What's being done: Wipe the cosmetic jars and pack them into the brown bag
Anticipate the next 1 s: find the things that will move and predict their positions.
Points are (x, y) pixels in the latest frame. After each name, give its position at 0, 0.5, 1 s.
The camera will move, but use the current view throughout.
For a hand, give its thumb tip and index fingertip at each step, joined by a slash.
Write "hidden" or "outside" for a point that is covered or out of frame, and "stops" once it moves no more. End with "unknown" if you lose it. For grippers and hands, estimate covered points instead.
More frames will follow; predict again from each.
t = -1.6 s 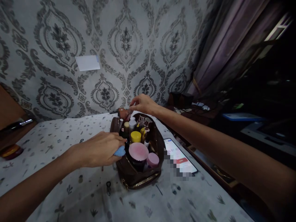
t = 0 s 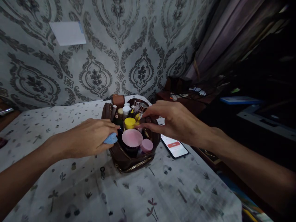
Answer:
small pinkish-brown cosmetic tube: (139, 128) (140, 128) (145, 131)
right hand: (143, 124)/(142, 120) (147, 131)/(149, 131) (146, 129)/(146, 126)

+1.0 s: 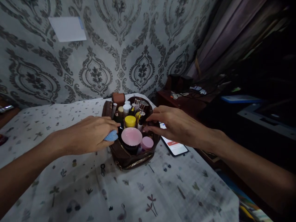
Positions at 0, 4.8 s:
blue cloth: (111, 136) (101, 140)
left hand: (114, 140)/(119, 132) (105, 137)/(117, 127)
right hand: (146, 127)/(146, 124) (130, 129)/(141, 135)

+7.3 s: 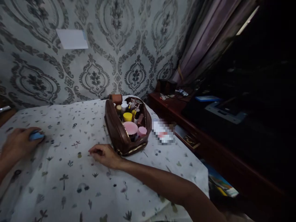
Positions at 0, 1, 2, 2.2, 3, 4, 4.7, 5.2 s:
blue cloth: hidden (83, 150) (95, 152) (87, 154) (87, 154) (71, 159) (78, 156) (82, 151)
red jar with gold lid: hidden (103, 146) (105, 148) (103, 147) (104, 148) (98, 149) (101, 147) (102, 141)
right hand: (91, 155)/(88, 154) (92, 158)/(93, 144) (93, 157)/(93, 149) (91, 159)/(92, 148) (92, 161)/(93, 143) (85, 163)/(84, 148) (88, 154)/(86, 150) (89, 152)/(90, 142)

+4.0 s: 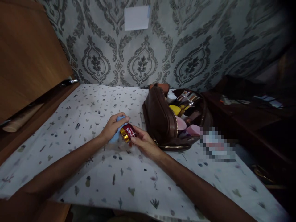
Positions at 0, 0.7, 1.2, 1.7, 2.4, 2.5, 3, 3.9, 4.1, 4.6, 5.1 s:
blue cloth: (117, 129) (122, 130) (125, 127) (130, 130) (127, 132) (127, 131) (121, 134) (131, 133) (130, 134) (127, 134) (123, 133)
red jar with gold lid: (128, 133) (131, 132) (134, 127) (137, 130) (135, 130) (134, 129) (128, 132) (136, 136) (135, 136) (133, 132) (131, 129)
left hand: (131, 117)/(126, 122) (125, 114)/(128, 118) (122, 113)/(129, 110) (135, 143)/(137, 121) (133, 130)/(136, 119) (132, 127)/(136, 119) (128, 117)/(133, 123) (136, 141)/(136, 123) (133, 133)/(135, 126) (131, 123)/(131, 128) (127, 116)/(124, 127)
right hand: (130, 137)/(126, 125) (134, 131)/(129, 127) (134, 129)/(133, 122) (139, 126)/(132, 125) (135, 131)/(134, 125) (133, 132)/(134, 125) (126, 140)/(131, 127) (136, 128)/(134, 134) (135, 128)/(133, 135) (129, 134)/(132, 130) (128, 137)/(134, 121)

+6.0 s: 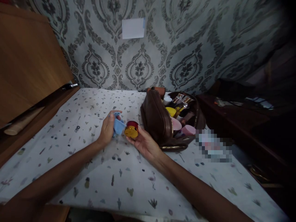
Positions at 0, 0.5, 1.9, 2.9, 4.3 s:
blue cloth: (118, 125) (123, 128) (124, 136) (122, 136) (133, 121)
left hand: (113, 113)/(123, 114) (128, 128)/(125, 108) (129, 126)/(130, 123) (128, 123)/(130, 125) (130, 128)/(134, 119)
right hand: (137, 125)/(134, 126) (137, 124)/(132, 126) (129, 137)/(129, 123) (129, 139)/(128, 126) (133, 131)/(134, 126)

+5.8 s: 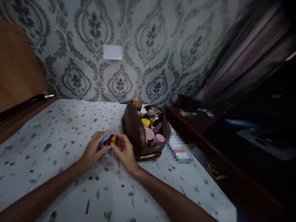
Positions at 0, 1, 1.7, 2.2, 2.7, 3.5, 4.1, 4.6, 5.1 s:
blue cloth: (104, 142) (120, 137) (135, 133) (134, 132) (133, 133) (125, 124) stops
red jar with gold lid: (111, 141) (136, 131) (166, 107) (144, 106) (138, 111) stops
left hand: (109, 144)/(111, 132) (129, 132)/(127, 122) (134, 130)/(140, 125) (133, 130)/(139, 125) (131, 131)/(140, 124) (129, 118)/(129, 112) stops
right hand: (110, 144)/(114, 138) (128, 144)/(135, 117) (164, 112)/(167, 103) (142, 112)/(142, 103) (139, 116)/(139, 111) (141, 116)/(138, 113) (140, 113)/(136, 112) (139, 114)/(135, 113) (142, 116)/(136, 114)

